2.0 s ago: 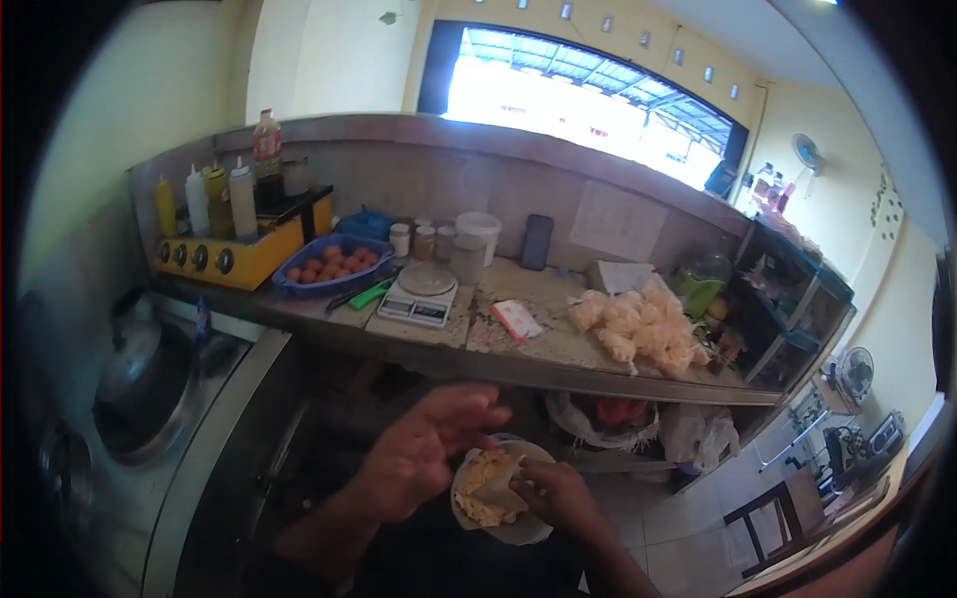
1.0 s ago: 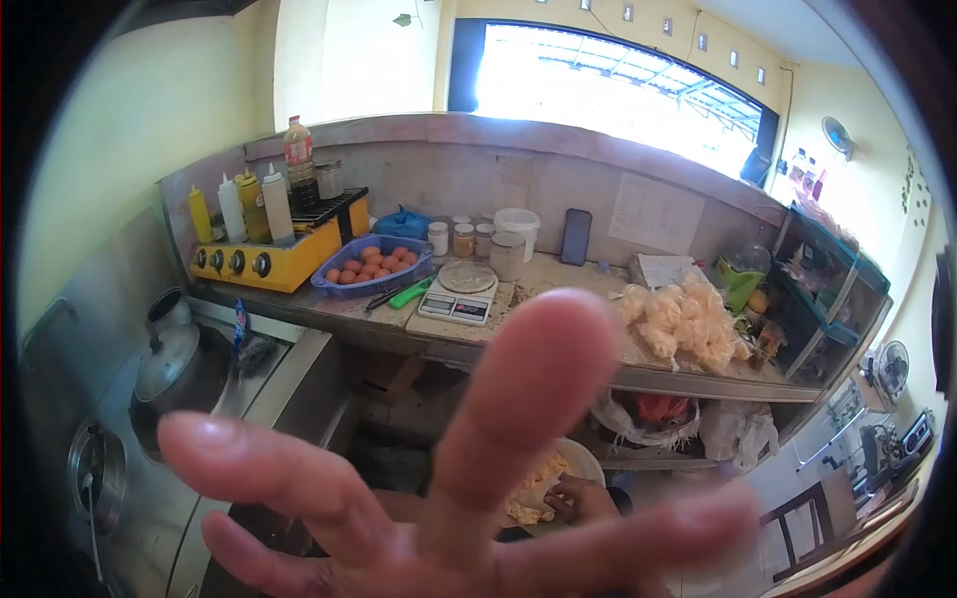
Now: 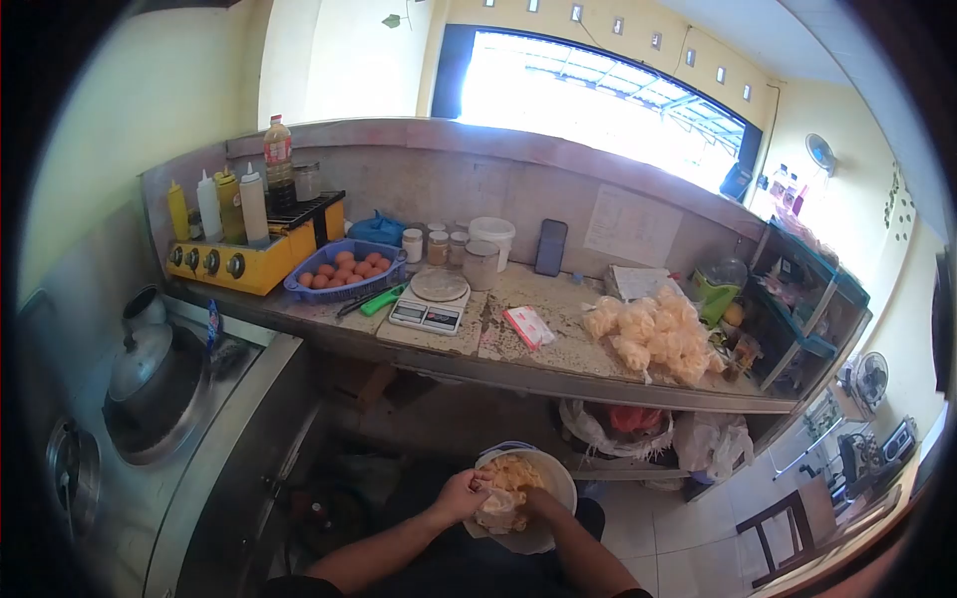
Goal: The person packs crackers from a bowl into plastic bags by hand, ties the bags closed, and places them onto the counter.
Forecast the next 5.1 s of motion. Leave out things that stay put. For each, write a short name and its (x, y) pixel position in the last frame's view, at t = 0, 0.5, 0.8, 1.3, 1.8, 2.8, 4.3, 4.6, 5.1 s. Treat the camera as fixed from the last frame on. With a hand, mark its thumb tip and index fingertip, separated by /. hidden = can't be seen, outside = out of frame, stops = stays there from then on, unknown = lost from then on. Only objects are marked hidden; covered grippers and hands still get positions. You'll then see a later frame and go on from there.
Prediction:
clear plastic bag of crackers: (498, 510) (496, 511) (495, 513) (510, 509) (502, 506) (514, 486) (500, 492) (488, 499) (475, 496)
left hand: (486, 491)/(489, 478) (495, 497)/(492, 487) (492, 508)/(491, 486) (491, 503)/(494, 484) (494, 504)/(496, 481) (501, 432)/(530, 450) (514, 458)/(523, 470) (510, 469)/(521, 479) (508, 478)/(506, 488)
right hand: (516, 509)/(518, 495) (482, 533)/(482, 515) (471, 530)/(470, 511) (541, 504)/(539, 488) (507, 508)/(511, 486) (516, 424)/(517, 421) (529, 425)/(528, 430) (538, 434)/(540, 433) (511, 498)/(504, 443)

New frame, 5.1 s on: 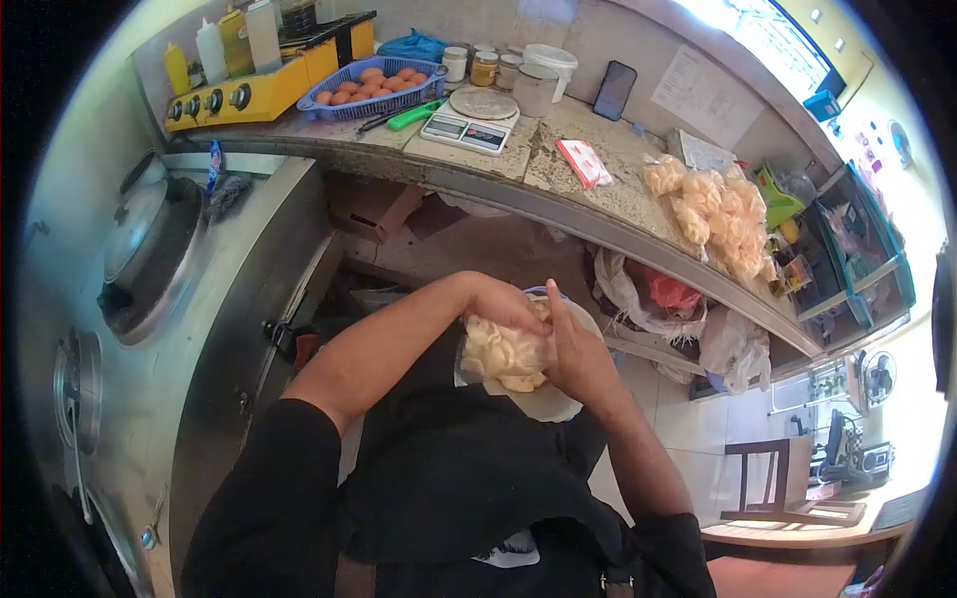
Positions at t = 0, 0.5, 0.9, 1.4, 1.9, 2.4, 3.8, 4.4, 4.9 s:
clear plastic bag of crackers: (502, 348) (508, 319) (495, 293) (509, 281) (530, 276) (530, 272) (523, 281) (513, 283) (546, 277)
left hand: (544, 332)/(538, 343) (529, 375)/(532, 356) (529, 360)/(558, 338) (525, 321)/(563, 313) (531, 311)/(543, 292) (526, 307)/(544, 287) (534, 313)/(555, 300) (542, 328)/(553, 315) (539, 323)/(558, 315)
right hand: (543, 357)/(548, 288) (546, 340)/(549, 329) (512, 368)/(509, 365) (552, 346)/(533, 344) (561, 328)/(568, 304) (547, 319)/(561, 297) (543, 328)/(542, 323) (539, 321)/(540, 306) (548, 332)/(539, 324)

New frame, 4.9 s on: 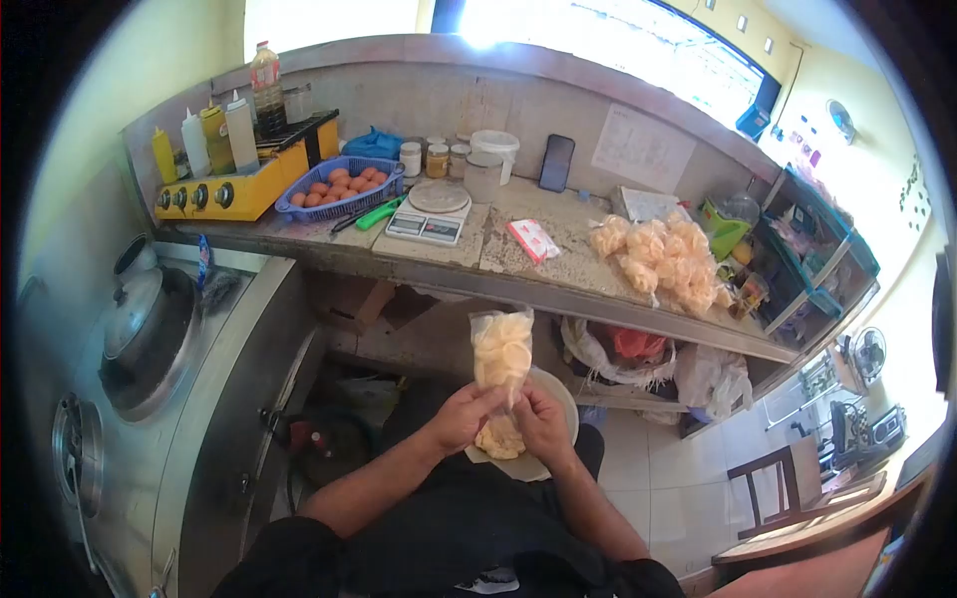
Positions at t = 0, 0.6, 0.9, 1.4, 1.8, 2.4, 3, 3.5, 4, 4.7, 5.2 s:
clear plastic bag of crackers: (502, 350) (487, 356) (499, 357) (507, 368) (524, 374) (513, 339) (517, 336) (524, 343) (547, 351) (560, 395) (576, 364)
left hand: (501, 390)/(518, 382) (509, 395)/(515, 375) (507, 393)/(517, 376) (519, 408)/(531, 388) (539, 406)/(548, 385) (536, 360)/(554, 352) (535, 367)/(552, 366) (534, 397)/(548, 406) (542, 391)/(552, 385) (554, 389)/(546, 395) (554, 393)/(553, 384)
right hand: (512, 398)/(503, 391) (515, 403)/(510, 384) (521, 393)/(509, 379) (524, 400)/(513, 383) (530, 397)/(525, 377) (550, 384)/(551, 360) (529, 385)/(521, 380) (546, 397)/(536, 388) (541, 419)/(542, 408) (558, 407)/(562, 396) (563, 404)/(566, 394)

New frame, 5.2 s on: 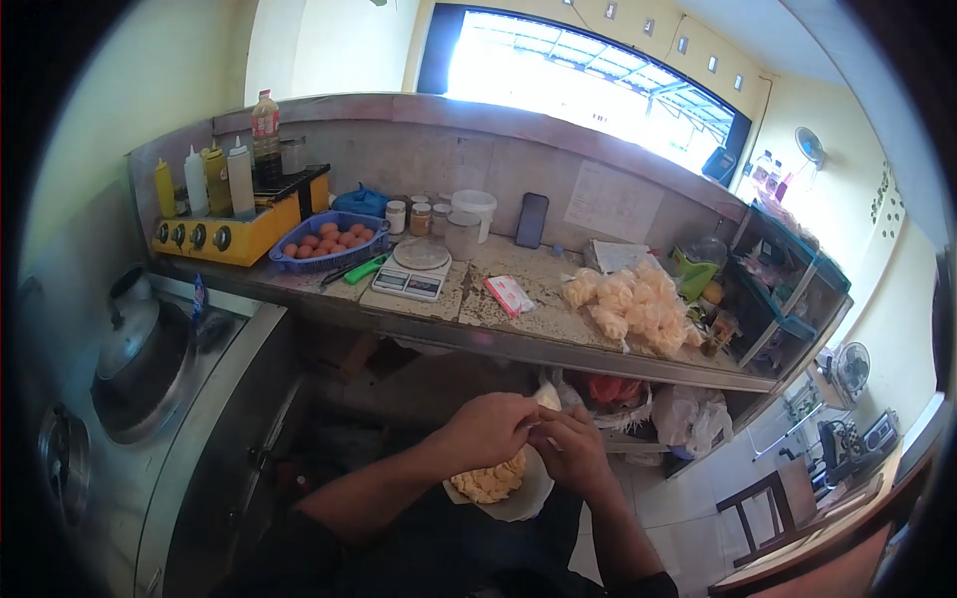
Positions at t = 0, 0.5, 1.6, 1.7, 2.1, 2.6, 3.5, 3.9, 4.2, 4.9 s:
clear plastic bag of crackers: (546, 404) (522, 443) (511, 491) (514, 488) (517, 476) (524, 478) (528, 487) (523, 495) (520, 484) (642, 251)
left hand: (526, 430)/(526, 423) (528, 416)/(539, 409) (523, 462)/(543, 450) (524, 458)/(544, 448) (536, 450)/(540, 436) (540, 448)/(547, 438) (542, 457)/(556, 443) (524, 459)/(540, 448) (515, 436)/(531, 421) (487, 353)/(498, 331)
right hand: (536, 440)/(538, 431) (534, 421)/(540, 412) (539, 455)/(527, 452) (539, 451)/(529, 450) (534, 456)/(538, 444) (545, 450)/(540, 445) (544, 447)/(539, 439) (527, 462)/(518, 454) (522, 457)/(523, 454) (659, 250)/(658, 253)

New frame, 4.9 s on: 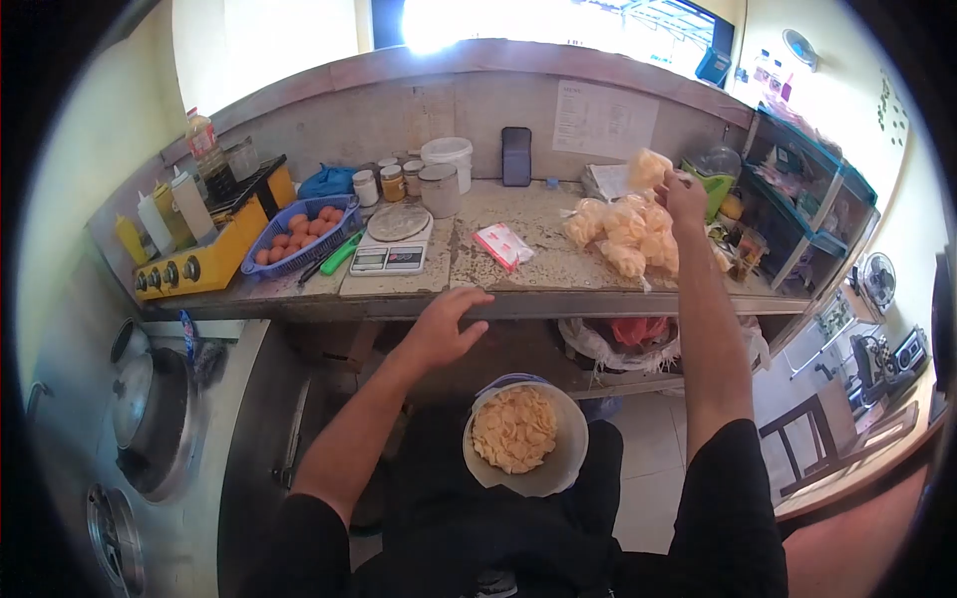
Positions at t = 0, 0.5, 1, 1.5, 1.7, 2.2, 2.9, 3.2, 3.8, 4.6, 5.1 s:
red and white pack of plastic bags: (504, 245) (505, 241) (500, 236) (494, 235) (491, 236) (491, 239) (489, 237) (484, 239) (483, 239) (486, 243) (496, 248)
empty clear plastic bag: hidden hidden hidden hidden hidden hidden hidden hidden hidden (508, 265) (583, 329)
left hand: (483, 327)/(490, 299) (515, 266)/(506, 243) (507, 256)/(505, 246) (499, 258)/(498, 254) (498, 258)/(498, 251) (499, 259)/(499, 255) (497, 258)/(498, 254) (497, 258)/(499, 255) (497, 255)/(498, 242) (500, 263)/(504, 242) (504, 261)/(504, 242)
right hand: (668, 168)/(667, 172) (537, 260)/(537, 249) (517, 255)/(515, 245) (508, 258)/(511, 255) (509, 260)/(512, 254) (507, 257)/(508, 249) (506, 255)/(502, 243) (502, 258)/(500, 250) (504, 249)/(506, 246) (517, 282)/(519, 278) (660, 326)/(640, 316)

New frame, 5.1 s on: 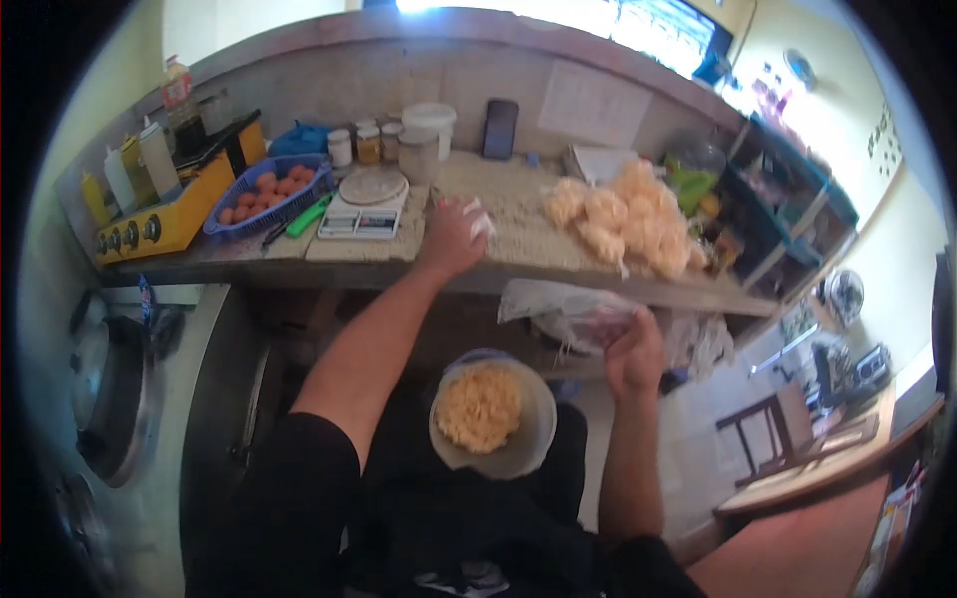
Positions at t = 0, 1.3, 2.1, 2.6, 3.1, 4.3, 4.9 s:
empty clear plastic bag: (565, 309) (531, 475) (485, 451) (474, 463) (478, 468) (488, 462) (467, 451)
left hand: (483, 234)/(484, 214) (508, 473)/(497, 465) (463, 448)/(462, 430) (453, 453)/(451, 441) (459, 464)/(458, 446) (470, 449)/(471, 441) (462, 447)/(456, 431)
right hand: (644, 313)/(624, 301) (553, 459)/(567, 460) (490, 420)/(493, 411) (473, 384)/(475, 382) (469, 382)/(479, 380) (497, 461)/(507, 455) (462, 441)/(462, 408)

